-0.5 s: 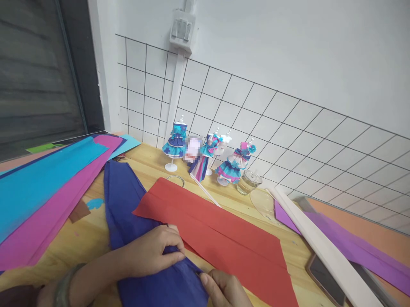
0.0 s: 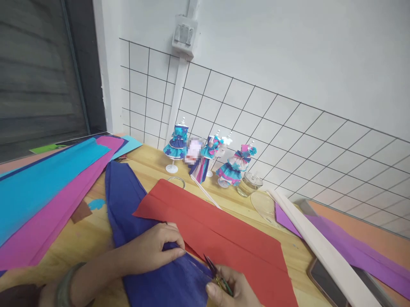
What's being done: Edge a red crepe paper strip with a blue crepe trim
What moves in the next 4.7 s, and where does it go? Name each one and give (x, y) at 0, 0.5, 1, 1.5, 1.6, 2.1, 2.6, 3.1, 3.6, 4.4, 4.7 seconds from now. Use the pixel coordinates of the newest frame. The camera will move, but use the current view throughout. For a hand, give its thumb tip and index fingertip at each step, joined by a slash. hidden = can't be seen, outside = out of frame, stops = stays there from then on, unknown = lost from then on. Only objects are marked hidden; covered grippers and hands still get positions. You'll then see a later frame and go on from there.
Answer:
dark blue crepe paper sheet: (140, 234) (152, 267) (160, 267) (124, 229) (124, 229) (125, 242) (124, 247) (124, 250) (123, 253) stops
small black and yellow thread snips: (218, 277) (228, 270) (236, 263) (230, 269) (229, 269) (239, 263) (234, 276) (229, 289) stops
left hand: (185, 251)/(183, 257) (181, 248)/(177, 246) (175, 248)/(163, 254) (160, 289)/(162, 279) (173, 285)/(176, 271) (188, 278)/(183, 283) (189, 279)/(183, 283) (190, 286)/(182, 288) (190, 290)/(184, 293) (188, 289)/(179, 299) (189, 290)/(189, 297)

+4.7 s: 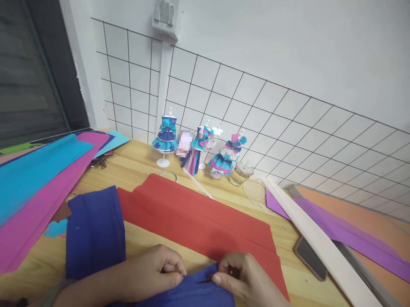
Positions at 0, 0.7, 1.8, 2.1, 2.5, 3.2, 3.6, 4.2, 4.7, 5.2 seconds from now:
dark blue crepe paper sheet: (109, 252) (109, 252) (108, 253) (108, 252) (110, 250) (110, 249) (109, 251) (109, 250) (112, 242) (123, 239)
small black and yellow thread snips: (218, 274) hidden hidden hidden hidden (208, 281) hidden hidden hidden (223, 267)
left hand: (181, 279)/(181, 285) (180, 281)/(183, 288) (178, 280)/(176, 291) (178, 280)/(176, 290) (180, 282)/(176, 288) (172, 285)/(163, 294) (172, 285)/(164, 294) (171, 283)/(163, 292) (168, 292)/(174, 295) (175, 265)/(169, 275)
right hand: (212, 277)/(224, 287) (206, 278)/(216, 289) (205, 281)/(216, 295) (205, 283)/(217, 298) (205, 280)/(217, 298) (201, 280)/(209, 291) (197, 287)/(206, 296) (199, 285)/(210, 297) (210, 272)/(223, 292) (222, 270)/(229, 284)

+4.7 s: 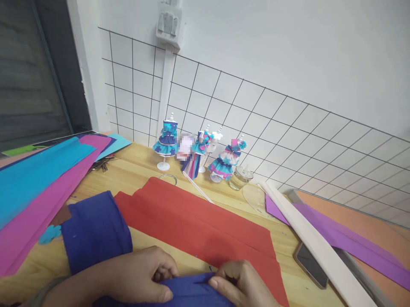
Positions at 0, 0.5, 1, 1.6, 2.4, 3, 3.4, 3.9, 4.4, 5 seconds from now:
dark blue crepe paper sheet: (112, 246) (123, 243) stops
small black and yellow thread snips: hidden (223, 273) (216, 276) (214, 273) (213, 274) (214, 275) (206, 280) (204, 280) (203, 278) (204, 275)
left hand: (167, 297)/(173, 300) (174, 270)/(168, 280) (173, 273)/(170, 282) (175, 270)/(167, 278) (176, 271)/(164, 278) (176, 271)/(164, 278) (173, 276)/(163, 282) stops
right hand: (209, 278)/(223, 299) (221, 275)/(228, 290) (213, 276)/(219, 289) (212, 271)/(220, 290) (211, 272)/(221, 290) (212, 274)/(220, 289) (204, 280)/(208, 289) (200, 278)/(207, 291) (201, 274)/(209, 291) (202, 276)/(204, 287)

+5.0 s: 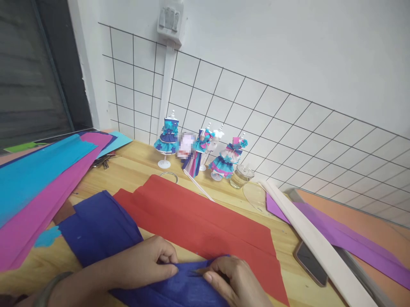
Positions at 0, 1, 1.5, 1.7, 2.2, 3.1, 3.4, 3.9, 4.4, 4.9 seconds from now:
dark blue crepe paper sheet: (125, 242) (123, 238) (124, 238) (125, 238) (124, 241) (124, 239) (125, 240) (125, 240) (125, 238) (149, 275)
small black and yellow thread snips: (205, 272) (200, 275) (202, 273) (201, 274) (197, 274) (197, 272) (197, 272) (197, 272) (219, 276) (239, 268)
left hand: (173, 270)/(164, 275) (169, 269)/(165, 278) (168, 270)/(172, 267) (167, 273)/(176, 269) (168, 274)/(177, 267) (169, 275)/(179, 268) (169, 274)/(180, 269) (169, 275)/(179, 270) (171, 269)/(178, 255) (157, 256)/(159, 255)
right hand: (203, 272)/(204, 284) (199, 274)/(202, 285) (201, 271)/(203, 281) (200, 272)/(203, 281) (196, 272)/(200, 283) (195, 269)/(201, 286) (195, 270)/(202, 288) (196, 270)/(201, 287) (213, 284)/(211, 285) (232, 276)/(235, 278)

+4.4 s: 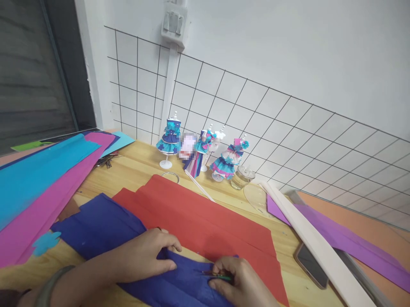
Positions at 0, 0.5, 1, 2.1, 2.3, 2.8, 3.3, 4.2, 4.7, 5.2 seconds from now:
dark blue crepe paper sheet: (128, 236) (151, 273) (137, 294) (140, 292) (139, 292) (140, 292) (139, 291) (139, 287) (140, 288) (142, 289)
small black and yellow thread snips: (219, 275) (239, 268) (223, 270) (214, 268) (213, 267) (213, 268) (212, 266) (211, 265) (208, 266) (204, 268)
left hand: (172, 267)/(180, 254) (159, 254)/(161, 253) (183, 267)/(183, 264) (181, 258)/(181, 265) (181, 259)/(180, 266) (180, 260)/(179, 267) (180, 260)/(180, 267) (175, 259)/(178, 263) (175, 258)/(174, 268) (176, 259)/(174, 270)
right hand: (213, 283)/(212, 284) (233, 275)/(235, 278) (217, 277)/(222, 277) (206, 272)/(212, 275) (203, 272)/(209, 276) (202, 274)/(209, 273) (202, 274)/(209, 273) (202, 271)/(208, 271) (198, 276)/(204, 274) (192, 273)/(199, 274)

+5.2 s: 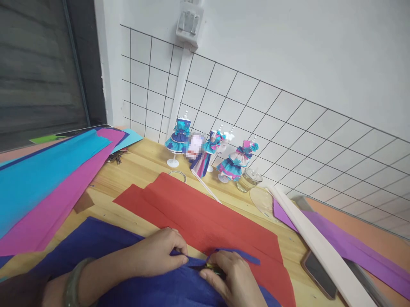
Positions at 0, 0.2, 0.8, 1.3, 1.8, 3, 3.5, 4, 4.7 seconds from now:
dark blue crepe paper sheet: (152, 284) (151, 284) (150, 283) (151, 283) (151, 276) (151, 281) (151, 280) (150, 277) (149, 276)
small black and yellow thread snips: (212, 268) (211, 266) (210, 266) (209, 266) (208, 264) (204, 268) (204, 267) (204, 267) (225, 262)
left hand: (185, 257)/(183, 268) (183, 257)/(186, 262) (182, 256)/(185, 263) (182, 255)/(184, 261) (174, 251)/(172, 261) (178, 258)/(180, 261) (173, 259)/(182, 258) stops
right hand: (200, 272)/(206, 274) (200, 272)/(206, 274) (199, 267)/(205, 274) (199, 266)/(200, 272) (201, 266)/(205, 272) (195, 269)/(201, 272) (195, 268)/(201, 273) (195, 267)/(198, 272) (215, 262)/(221, 261)

